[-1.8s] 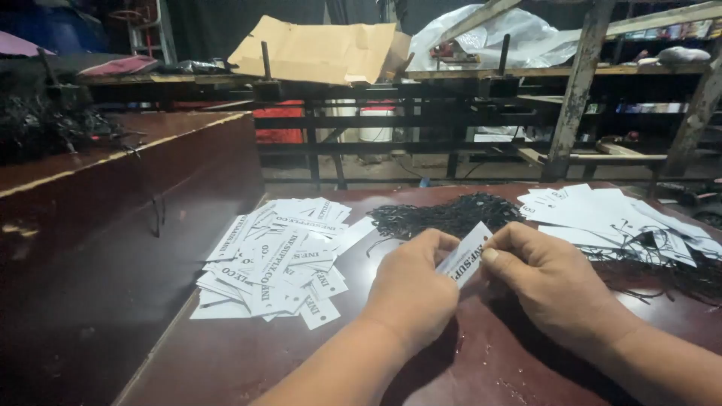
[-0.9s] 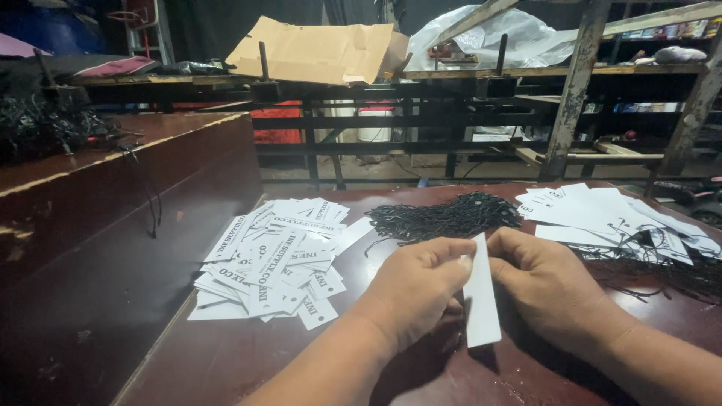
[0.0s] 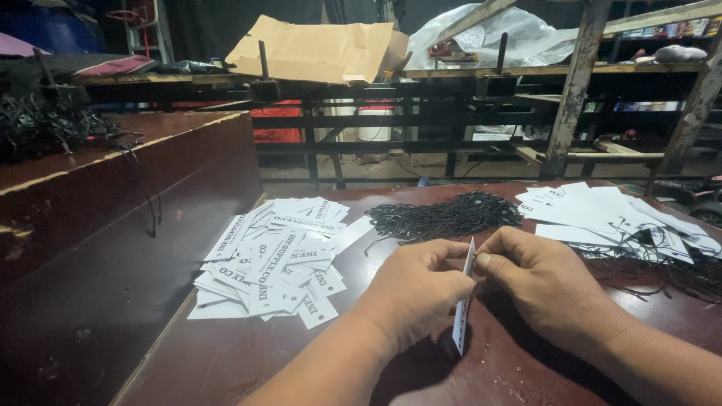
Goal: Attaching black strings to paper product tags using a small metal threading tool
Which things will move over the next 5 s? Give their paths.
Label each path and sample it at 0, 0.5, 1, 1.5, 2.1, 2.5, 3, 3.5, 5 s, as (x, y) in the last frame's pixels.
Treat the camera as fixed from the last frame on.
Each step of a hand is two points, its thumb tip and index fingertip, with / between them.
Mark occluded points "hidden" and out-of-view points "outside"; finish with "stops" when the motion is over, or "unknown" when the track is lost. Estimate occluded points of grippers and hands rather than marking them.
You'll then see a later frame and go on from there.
white paper product tag: (465, 298) (466, 304) (471, 306) (501, 281) (494, 275) (491, 281) (451, 245) (450, 209) (530, 210)
black string: hidden hidden hidden hidden (460, 241) (444, 246) (435, 263) (425, 283) (470, 229)
left hand: (463, 285)/(488, 264) (477, 261)/(484, 268) (459, 271)/(463, 280) (458, 250)/(457, 265) (413, 234)/(424, 241) (378, 219)/(382, 225) (415, 243)/(410, 260) (416, 225)/(420, 249) (434, 246)/(436, 261)
right hand: (480, 259)/(481, 276) (479, 256)/(481, 272) (475, 269)/(478, 279) (490, 237)/(478, 274) (493, 258)/(487, 221) (490, 264)/(478, 250) (492, 250)/(491, 227) (451, 329)/(425, 236) (505, 238)/(513, 208)

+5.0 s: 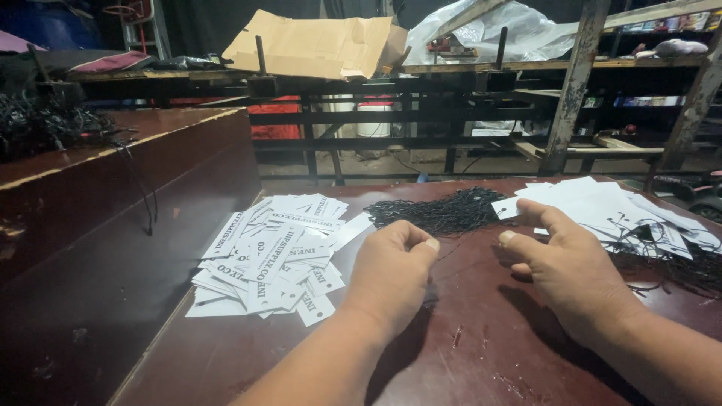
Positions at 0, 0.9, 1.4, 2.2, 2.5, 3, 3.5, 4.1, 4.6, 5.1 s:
white paper product tag: (528, 206) (561, 213) (579, 209) (607, 202) stops
black string: (468, 226) (487, 232) hidden hidden hidden hidden hidden hidden hidden hidden
left hand: (432, 244)/(433, 258) (437, 247)/(435, 260) (432, 242)/(429, 249) (423, 243)/(423, 247) (424, 246)/(424, 250) (424, 247)/(430, 252) (488, 276)/(447, 260) (459, 265)/(426, 253) (462, 264)/(427, 254) (493, 296)/(491, 259)
right hand: (503, 235)/(511, 204) (536, 227)/(541, 211) (541, 223)/(544, 210) (623, 216)/(627, 196) (561, 247)/(558, 239) (539, 257)/(542, 251) (492, 265)/(478, 253) (515, 236)/(525, 207) (517, 243)/(524, 253) (489, 259)/(500, 260)

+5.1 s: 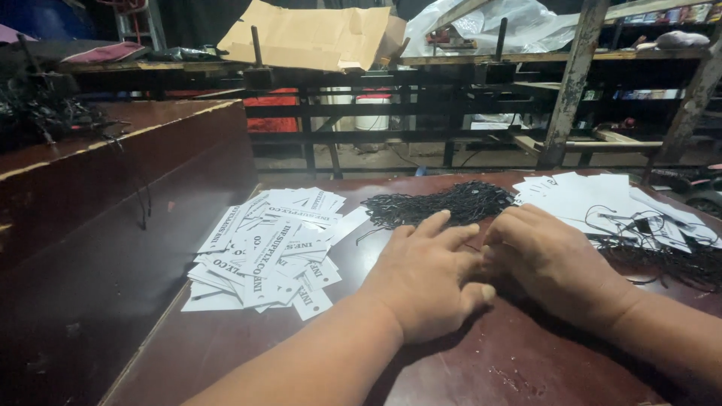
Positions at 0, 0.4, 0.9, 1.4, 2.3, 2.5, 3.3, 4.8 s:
white paper product tag: (270, 248) (270, 248) (270, 248) (270, 248) (270, 248) (270, 248) (270, 248) (287, 223)
black string: hidden hidden hidden (447, 254) hidden hidden hidden (466, 262)
left hand: (491, 290)/(490, 252) (437, 253)/(420, 228) (396, 224)/(395, 212) (408, 232)/(417, 236) (454, 253)/(464, 212) (454, 252)/(465, 214) (452, 276)/(480, 220) (281, 238)/(280, 236)
right hand: (487, 252)/(498, 253) (503, 242)/(510, 245) (539, 224)/(541, 240) (520, 233)/(526, 240) (468, 265)/(478, 265) (470, 267)/(479, 269) (478, 273)/(488, 271) (480, 244)/(483, 258)

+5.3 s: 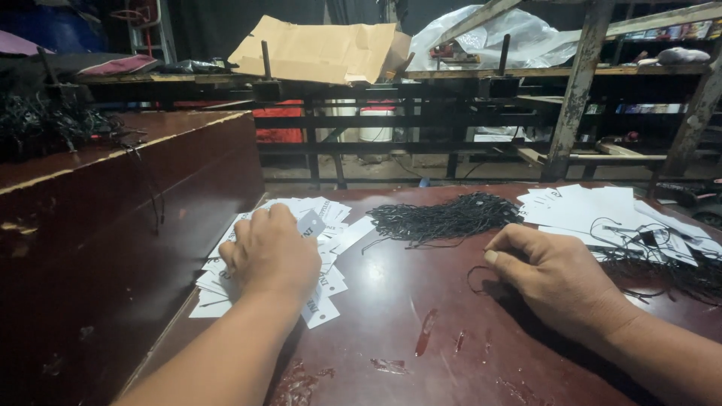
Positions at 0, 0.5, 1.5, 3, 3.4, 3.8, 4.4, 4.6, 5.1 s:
white paper product tag: (302, 229) (312, 235) (314, 235) (482, 246) (483, 248) (482, 249) (466, 281) (468, 281) (472, 286)
black string: (473, 274) (472, 274) (472, 275) hidden hidden (491, 277) (489, 277) (490, 278) hidden
left hand: (298, 242)/(293, 238) (308, 246)/(298, 247) (320, 250)/(301, 245) (480, 263)/(503, 253) (481, 260)/(506, 255) (479, 261)/(507, 251) (479, 260)/(491, 243) (484, 260)/(497, 246) (488, 261)/(501, 248)
right hand: (490, 255)/(490, 271) (490, 255)/(493, 271) (490, 258)/(492, 274) (485, 264)/(491, 273) (489, 257)/(491, 268) (494, 250)/(490, 254) (489, 255)/(493, 267) (492, 253)/(493, 259) (494, 253)/(494, 257)

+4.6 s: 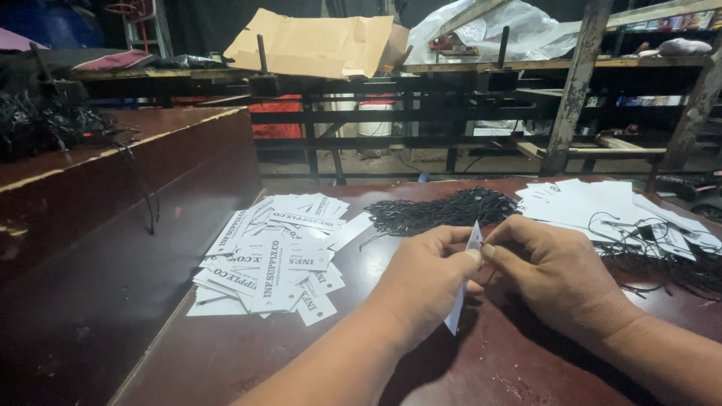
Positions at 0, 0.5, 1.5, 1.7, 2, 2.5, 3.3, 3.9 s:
white paper product tag: (464, 279) (468, 282) (510, 282) (513, 268) (550, 218) (558, 215) (577, 209) (601, 186)
black string: (487, 274) hidden hidden hidden (474, 236) (482, 236) (515, 233) (546, 230)
left hand: (480, 257)/(494, 243) (484, 258)/(498, 245) (452, 247)/(456, 262) (453, 246)/(454, 261) (444, 238)/(445, 250) (433, 234)/(421, 237) (453, 272)/(443, 283) (420, 257)/(423, 257)
right hand: (488, 249)/(490, 255) (491, 250)/(490, 253) (471, 296)/(487, 286) (472, 271)/(471, 282) (518, 221)/(505, 247) (505, 243)/(506, 245) (524, 225)/(505, 240) (558, 217)/(556, 209)

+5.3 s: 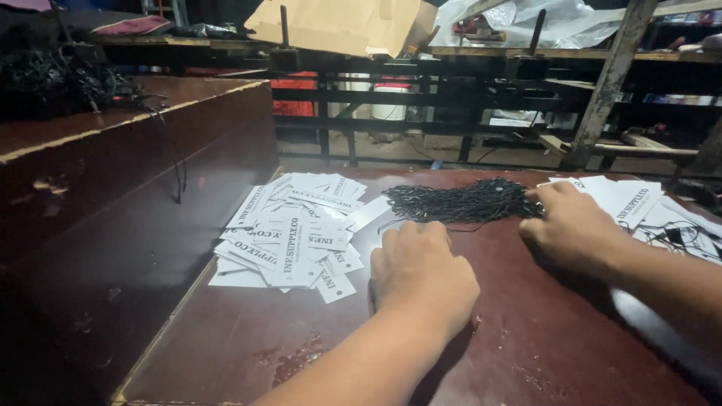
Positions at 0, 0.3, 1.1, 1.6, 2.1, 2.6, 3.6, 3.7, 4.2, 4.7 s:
black string: hidden hidden hidden hidden hidden hidden (494, 253) (491, 252) (469, 247) (484, 244)
left hand: (444, 262)/(446, 251) (445, 262)/(448, 254) (442, 262)/(450, 259) (451, 264)/(452, 256) (527, 283)/(499, 269) (459, 252)/(434, 215) (439, 235)/(455, 243) (446, 239)/(459, 249) (464, 242)/(466, 229) (452, 229)/(447, 220)
right hand: (519, 223)/(528, 195) (522, 225)/(526, 223) (539, 233)/(546, 237) (536, 236)/(544, 245) (519, 251)/(522, 248) (533, 242)/(538, 254) (535, 247)/(545, 250) (528, 247)/(534, 243) (475, 254)/(468, 252) (481, 250)/(486, 264)

